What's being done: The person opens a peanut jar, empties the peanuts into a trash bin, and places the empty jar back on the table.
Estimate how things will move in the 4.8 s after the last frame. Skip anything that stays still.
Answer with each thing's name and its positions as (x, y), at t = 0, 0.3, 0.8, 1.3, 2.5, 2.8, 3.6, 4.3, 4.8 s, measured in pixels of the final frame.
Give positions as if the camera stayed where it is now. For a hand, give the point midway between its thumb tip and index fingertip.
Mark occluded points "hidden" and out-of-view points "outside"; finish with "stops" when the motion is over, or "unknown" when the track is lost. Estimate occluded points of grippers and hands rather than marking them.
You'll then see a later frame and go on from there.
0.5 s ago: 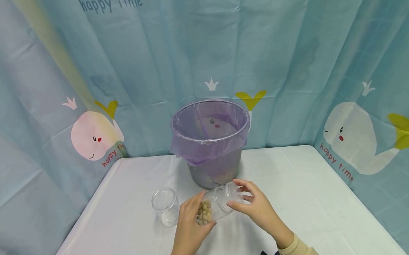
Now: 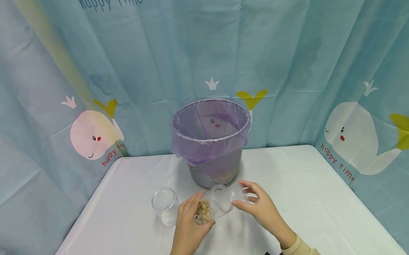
clear round plastic lid: (241, 193) (243, 194) (247, 196) (251, 199) (257, 206) (257, 207) stops
right hand: (232, 192) (234, 193) (239, 196) (243, 198) (249, 206) (249, 207) (251, 207) stops

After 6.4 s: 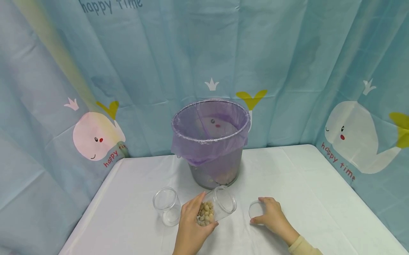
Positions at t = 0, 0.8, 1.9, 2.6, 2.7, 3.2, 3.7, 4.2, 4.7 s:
clear plastic jar of peanuts: (216, 205) (215, 206) (207, 197) (195, 179) (194, 177) (190, 170) (185, 162) (181, 150) (181, 143)
left hand: (207, 210) (206, 210) (198, 203) (186, 184) (185, 182) (181, 176) (176, 168) (171, 156) (171, 149)
right hand: (252, 213) (254, 209) (254, 197) (248, 193) (247, 192) (245, 184) (245, 170) (251, 154) (254, 139)

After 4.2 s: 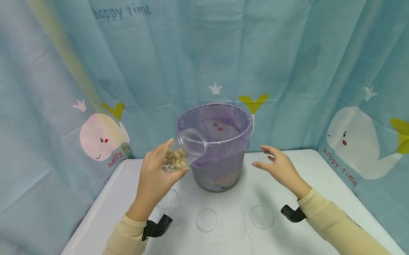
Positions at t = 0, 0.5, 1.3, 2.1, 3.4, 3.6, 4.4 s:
clear plastic jar of peanuts: (185, 150) (185, 143) (195, 124) (198, 113) (206, 112) stops
left hand: (175, 156) (175, 149) (183, 128) (188, 116) (196, 113) stops
right hand: (253, 156) (256, 142) (251, 120) (248, 111) (244, 111) stops

